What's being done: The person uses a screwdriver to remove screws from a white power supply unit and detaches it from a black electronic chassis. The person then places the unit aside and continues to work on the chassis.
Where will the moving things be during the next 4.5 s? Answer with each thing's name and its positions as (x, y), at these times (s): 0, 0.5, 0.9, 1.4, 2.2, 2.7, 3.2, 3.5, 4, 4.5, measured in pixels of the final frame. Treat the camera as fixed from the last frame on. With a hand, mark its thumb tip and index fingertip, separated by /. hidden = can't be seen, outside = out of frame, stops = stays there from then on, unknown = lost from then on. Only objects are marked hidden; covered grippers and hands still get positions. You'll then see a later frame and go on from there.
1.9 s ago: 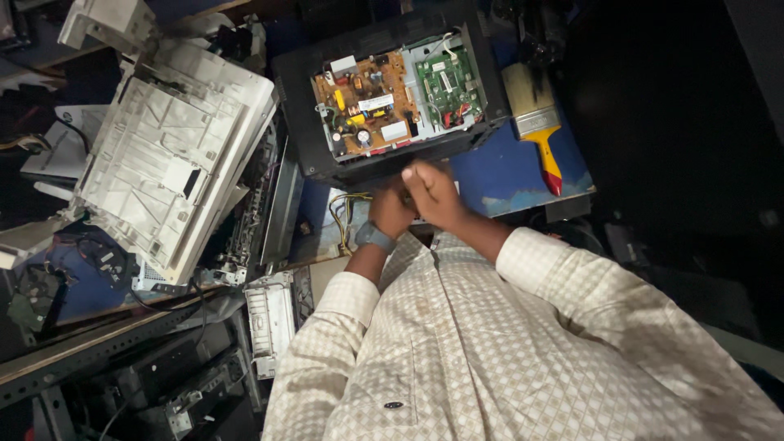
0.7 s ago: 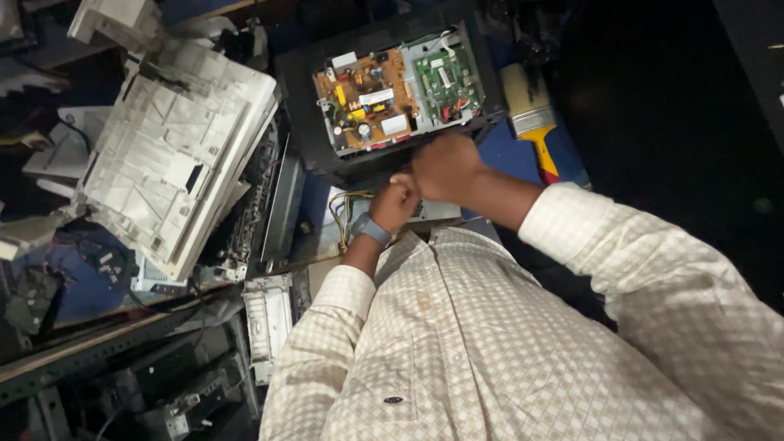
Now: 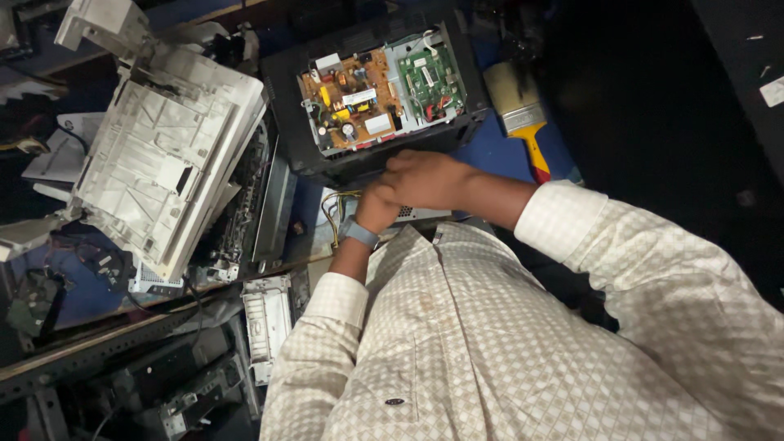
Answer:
left hand: (404, 193)/(405, 187) (410, 184)/(406, 160) (404, 182)/(398, 171) (408, 184)/(401, 165) (407, 182)/(402, 168) (400, 181)/(397, 162) (405, 183)/(405, 170) (406, 179)/(406, 162) (397, 184)/(393, 166) (396, 184)/(398, 172)
right hand: (403, 198)/(396, 192) (405, 181)/(407, 173) (412, 188)/(401, 184) (403, 182)/(400, 174) (400, 184)/(397, 175) (397, 191)/(400, 180) (407, 185)/(400, 175) (403, 181)/(401, 177) (394, 192)/(403, 177) (398, 184)/(390, 179)

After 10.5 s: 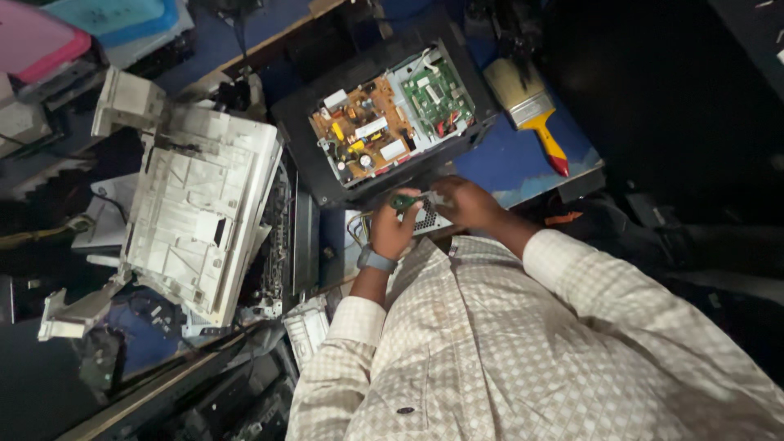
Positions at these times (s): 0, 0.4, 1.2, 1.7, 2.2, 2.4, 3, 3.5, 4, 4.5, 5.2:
green-handled screwdriver: (407, 201) (392, 210) (379, 230) (377, 225) (386, 208) (387, 207) (387, 207) (385, 207) (377, 213) (373, 219) (375, 222)
small metal screw: (431, 197) (503, 160) (763, 23) hidden hidden hidden hidden hidden hidden hidden hidden
left hand: (420, 205)/(416, 196) (410, 210)/(405, 204) (397, 231)/(391, 224) (395, 224)/(390, 217) (395, 211)/(391, 205) (397, 209)/(391, 205) (394, 210)/(390, 205) (394, 209)/(389, 202) (395, 210)/(393, 208) (396, 218)/(394, 212) (396, 217)/(387, 205)
right hand: (435, 209)/(431, 188) (435, 202)/(432, 197) (777, 49)/(782, 41) (621, 110)/(616, 108) (388, 222)/(372, 197) (390, 219)/(374, 195) (388, 219)/(372, 195) (388, 218)/(369, 196) (366, 207)/(378, 218) (359, 223)/(382, 227) (386, 232)/(383, 225)

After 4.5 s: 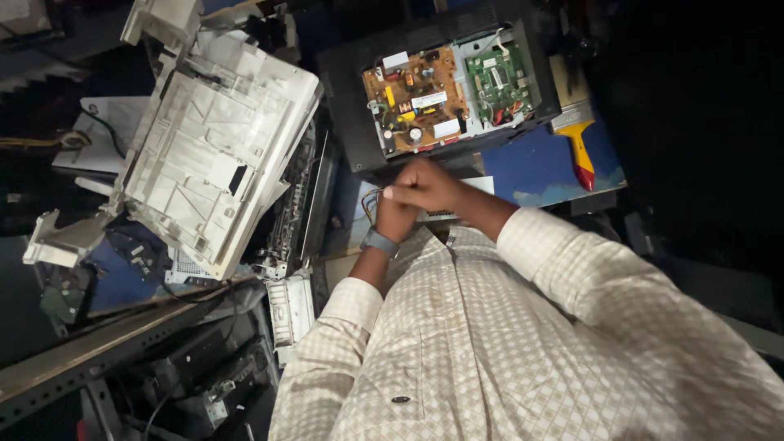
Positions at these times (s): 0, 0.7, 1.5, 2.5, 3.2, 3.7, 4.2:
green-handled screwdriver: (398, 192) (400, 196) (409, 189) (416, 185) (417, 193) (413, 188) (416, 199)
left hand: (417, 196)/(417, 189) (418, 194)/(411, 181) (421, 192)/(421, 181) (417, 184)/(412, 174) (428, 192)/(417, 186) (421, 195)/(410, 184) (429, 198)/(420, 185)
right hand: (388, 193)/(409, 202) (415, 207)/(412, 199) (424, 194)/(417, 186) (435, 197)/(438, 188) (430, 199)/(424, 190) (431, 210)/(431, 197) (434, 216)/(435, 200)

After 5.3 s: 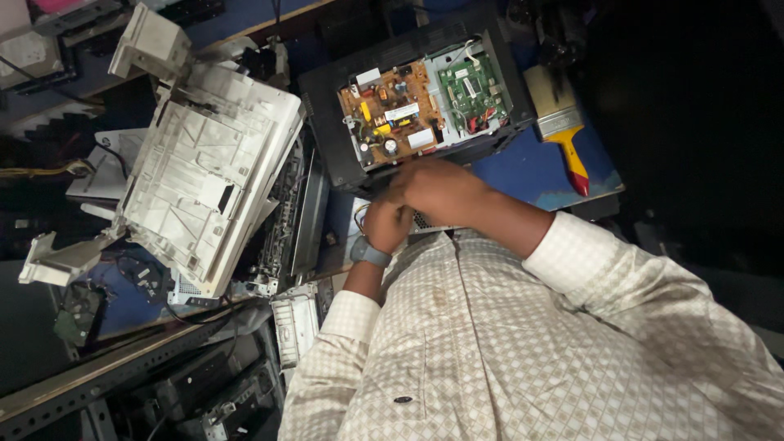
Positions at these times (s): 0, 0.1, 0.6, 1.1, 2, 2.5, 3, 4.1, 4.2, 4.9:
green-handled screwdriver: (399, 202) (398, 205) (397, 203) (396, 201) (378, 206) (375, 210) (359, 222) (375, 224) stops
small metal screw: hidden hidden hidden hidden hidden (419, 205) (461, 215) (595, 132) (703, 91) outside
left hand: (412, 207)/(409, 198) (407, 203)/(403, 192) (409, 204)/(401, 189) (405, 208)/(400, 191) (398, 204)/(390, 197) (393, 210)/(386, 204) (384, 220)/(377, 215) (397, 224)/(388, 217) (399, 226)/(391, 218) (400, 230)/(393, 223)
right hand: (414, 210)/(395, 204) (410, 216)/(409, 199) (404, 219)/(403, 196) (404, 212)/(400, 193) (438, 215)/(430, 195) (421, 217)/(420, 199) (463, 219)/(459, 215) (603, 135)/(607, 128) (707, 95)/(712, 88) outside

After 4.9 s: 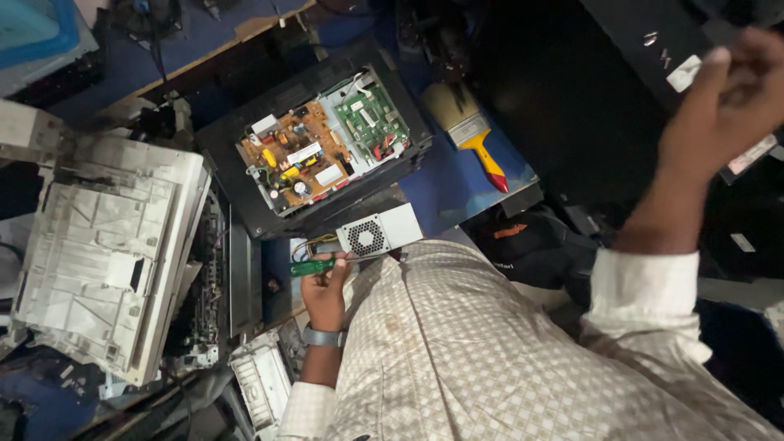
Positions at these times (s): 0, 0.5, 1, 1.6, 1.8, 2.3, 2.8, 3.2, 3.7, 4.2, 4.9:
green-handled screwdriver: (318, 266) (338, 242) (335, 253) (332, 253) (330, 263) (327, 269) (315, 276) (315, 265) stops
left hand: (340, 262)/(333, 256) (350, 252)/(343, 241) (344, 256)/(340, 248) (345, 258)/(337, 249) (344, 259)/(332, 247) (342, 259)/(340, 252) (337, 265)/(335, 256) (339, 258)/(332, 245) (336, 262)/(321, 246) (338, 261)/(334, 247) (337, 257)/(326, 247)
right hand: (704, 58)/(722, 43) (363, 253)/(341, 220) (342, 264)/(317, 246) (338, 267)/(314, 251) (328, 276)/(312, 262) (317, 270)/(326, 273) (295, 291)/(304, 281) (320, 274)/(317, 270) (311, 281)/(311, 264) (322, 281)/(321, 267) (320, 272)/(322, 257)

